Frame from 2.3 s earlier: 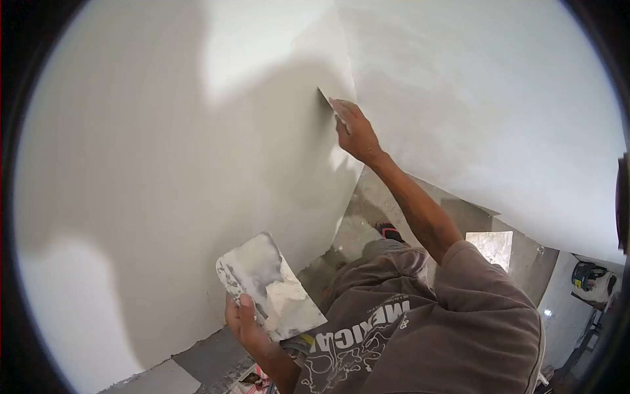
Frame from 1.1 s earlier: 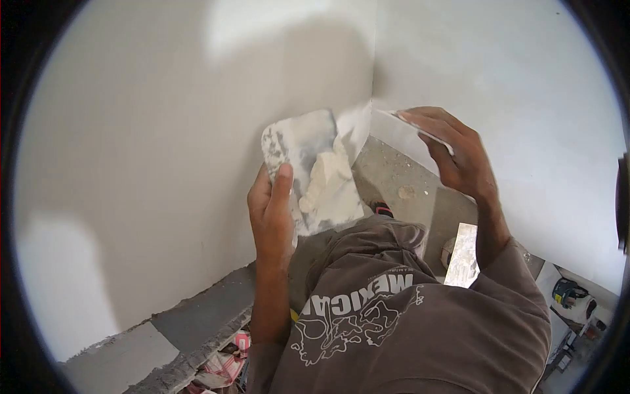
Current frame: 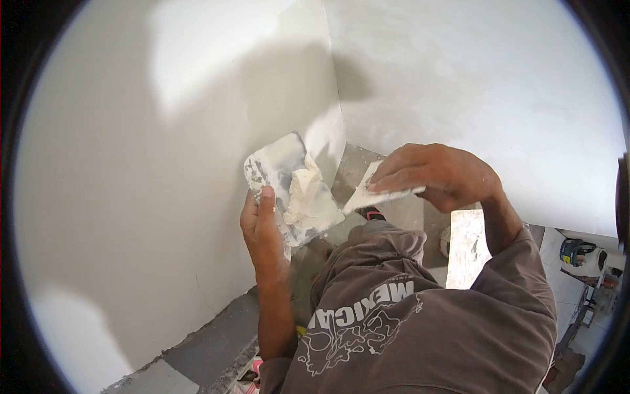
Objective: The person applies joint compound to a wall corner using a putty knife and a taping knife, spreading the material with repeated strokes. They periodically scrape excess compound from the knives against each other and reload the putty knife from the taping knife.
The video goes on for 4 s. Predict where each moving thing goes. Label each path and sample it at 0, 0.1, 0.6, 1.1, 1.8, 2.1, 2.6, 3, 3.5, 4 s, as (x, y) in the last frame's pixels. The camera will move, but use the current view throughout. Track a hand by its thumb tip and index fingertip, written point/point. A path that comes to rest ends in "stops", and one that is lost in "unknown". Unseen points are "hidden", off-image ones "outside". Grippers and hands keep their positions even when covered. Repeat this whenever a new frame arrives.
wide taping knife with mound of compound: (291, 190) (290, 189) (299, 181) (302, 183) (304, 181) (304, 179) (304, 176) (304, 180) stops
small rectangular metal putty knife: (379, 189) (386, 156) (343, 47) (342, 42) (333, 76) (340, 37) (333, 40) (321, 62) (341, 62) (346, 74)
left hand: (267, 187)/(274, 176) (266, 187)/(273, 176) (274, 178)/(274, 171) (278, 179)/(274, 176) (280, 177)/(276, 173) (280, 174)/(275, 173) (280, 172)/(277, 173) (280, 176)/(275, 174) stops
right hand: (408, 202)/(378, 189) (401, 165)/(381, 146) (347, 50)/(345, 44) (345, 46)/(345, 38) (342, 87)/(337, 69) (347, 45)/(343, 34) (336, 48)/(333, 35) (322, 78)/(325, 53) (345, 72)/(342, 57) (350, 71)/(349, 68)

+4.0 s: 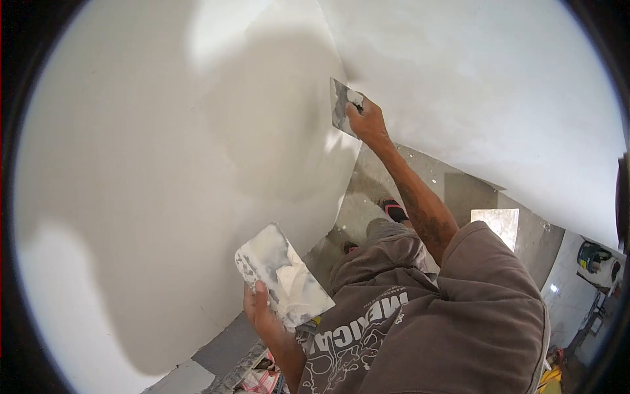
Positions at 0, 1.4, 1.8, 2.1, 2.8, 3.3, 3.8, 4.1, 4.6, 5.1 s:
wide taping knife with mound of compound: (282, 275) (267, 255) (285, 183) (292, 188) (282, 218) (286, 283) (280, 287) (284, 274) (279, 284) (279, 290)
small rectangular metal putty knife: (345, 106) (359, 160) (385, 256) (364, 268) (410, 221) (349, 54) (341, 47) (338, 54) (301, 159) (336, 53)
left hand: (257, 282)/(255, 264) (237, 279)/(237, 247) (252, 211)/(250, 169) (253, 218)/(269, 177) (238, 264)/(237, 213) (262, 311)/(254, 282) (259, 309)/(254, 286) (258, 294)/(256, 273) (254, 304)/(254, 282) (257, 310)/(251, 284)
right hand: (349, 105)/(350, 96) (367, 161)/(365, 151) (394, 260)/(370, 245) (393, 279)/(360, 271) (420, 234)/(415, 208) (352, 61)/(353, 48) (346, 57)/(344, 41) (343, 69)/(340, 47) (312, 179)/(302, 148) (341, 70)/(339, 49)

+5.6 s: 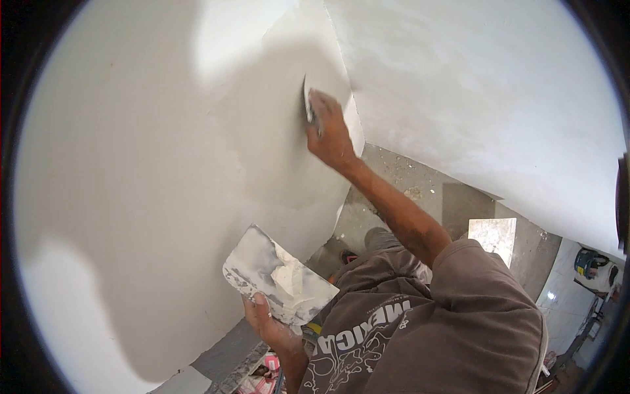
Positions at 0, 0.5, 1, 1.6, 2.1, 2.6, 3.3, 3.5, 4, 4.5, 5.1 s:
wide taping knife with mound of compound: (278, 277) (280, 274) (284, 275) (279, 266) (281, 272) (287, 264) (292, 271) (295, 266) (286, 265) (288, 267) (310, 262)
small rectangular metal putty knife: (309, 100) (363, 91) (351, 78) (325, 118) (343, 75) (325, 123) (344, 77) (331, 107) (345, 77) (330, 98) (383, 126)
left hand: (254, 294)/(251, 273) (256, 292)/(253, 273) (259, 295)/(258, 277) (253, 282)/(257, 266) (260, 288)/(254, 271) (263, 281)/(257, 263) (267, 291)/(263, 273) (272, 286)/(268, 268) (262, 282)/(258, 261) (262, 282)/(259, 266) (285, 272)/(284, 246)
right hand: (314, 124)/(314, 92) (367, 98)/(367, 87) (354, 90)/(353, 78) (332, 136)/(329, 110) (348, 90)/(346, 70) (333, 140)/(328, 116) (344, 93)/(347, 71) (335, 125)/(336, 99) (350, 92)/(349, 76) (335, 116)/(334, 92) (386, 139)/(389, 127)

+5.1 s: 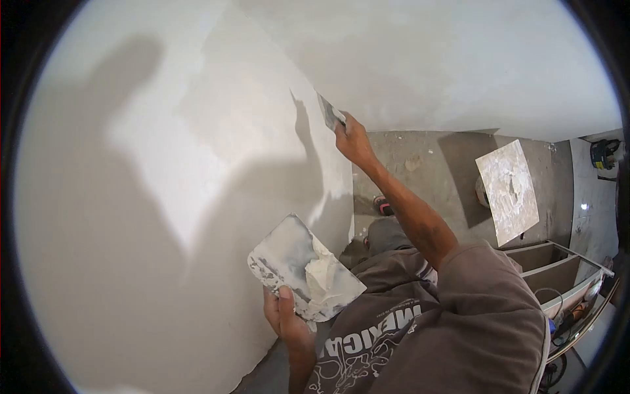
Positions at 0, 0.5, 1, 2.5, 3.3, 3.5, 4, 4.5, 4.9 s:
wide taping knife with mound of compound: (305, 270) (301, 272) (303, 274) (307, 208) (312, 218) (314, 221) (316, 219) (321, 209) (321, 212)
small rectangular metal putty knife: (330, 113) (291, 67) (294, 81) (355, 232) (357, 235) (356, 245) (362, 240) (351, 234) (345, 210)
left hand: (283, 288)/(276, 264) (281, 292)/(272, 270) (284, 290)/(277, 267) (288, 216)/(305, 206) (291, 217)/(305, 204) (293, 219)/(310, 206) (292, 216)/(307, 204) (294, 208)/(308, 199) (294, 208)/(308, 198)
right hand: (337, 124)/(336, 112) (301, 75)/(296, 63) (302, 89)/(296, 75) (380, 252)/(346, 246) (382, 256)/(349, 243) (385, 267)/(353, 253) (394, 256)/(352, 252) (379, 222)/(349, 227) (364, 205)/(354, 192)

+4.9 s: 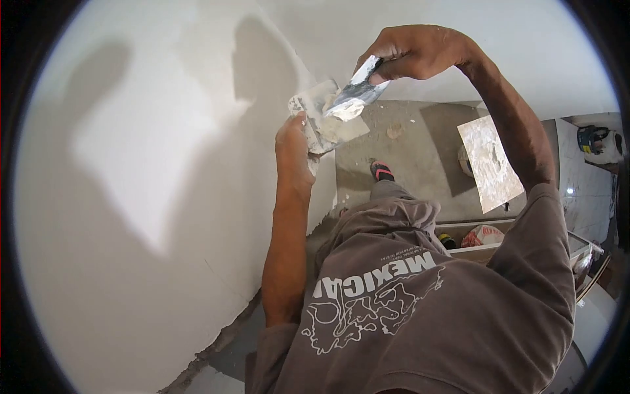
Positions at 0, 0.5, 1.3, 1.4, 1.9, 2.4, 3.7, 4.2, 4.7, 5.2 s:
wide taping knife with mound of compound: (326, 118) (328, 142) (312, 167) stops
small rectangular metal putty knife: (356, 91) (316, 8) (263, 18) (256, 21) (292, 24) (253, 7) (244, 46) (279, 33) (257, 83) (281, 37)
left hand: (301, 112)/(313, 108) (309, 136)/(315, 130) (291, 165)/(299, 160) (292, 165)/(300, 161) stops
right hand: (374, 81)/(363, 79) (324, 6)/(325, 14) (272, 26)/(267, 23) (266, 33)/(258, 21) (292, 37)/(294, 33) (259, 15)/(261, 14) (260, 59)/(240, 33) (278, 32)/(281, 34) (282, 93)/(261, 75) (280, 35)/(280, 38)

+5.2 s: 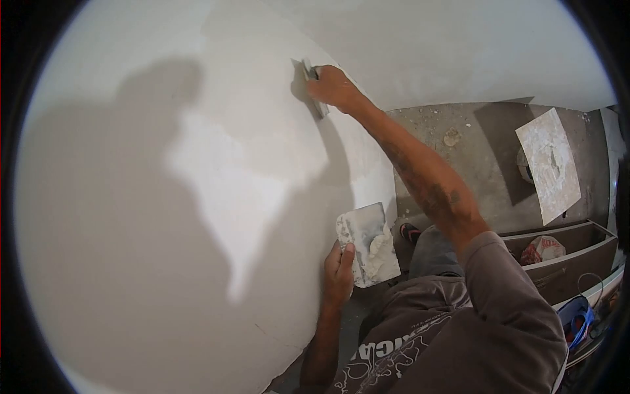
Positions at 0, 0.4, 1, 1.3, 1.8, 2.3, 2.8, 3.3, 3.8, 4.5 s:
small rectangular metal putty knife: (314, 88) (265, 152) (305, 70) (241, 86) (349, 103) (280, 114) (342, 73) (297, 62) (343, 81) (318, 167)
right hand: (312, 86)/(314, 87) (295, 157)/(261, 132) (305, 65)/(307, 69) (264, 103)/(243, 78) (349, 100)/(350, 101) (301, 132)/(285, 111) (343, 71)/(342, 73) (306, 73)/(301, 60) (343, 80)/(344, 84) (338, 177)/(318, 157)

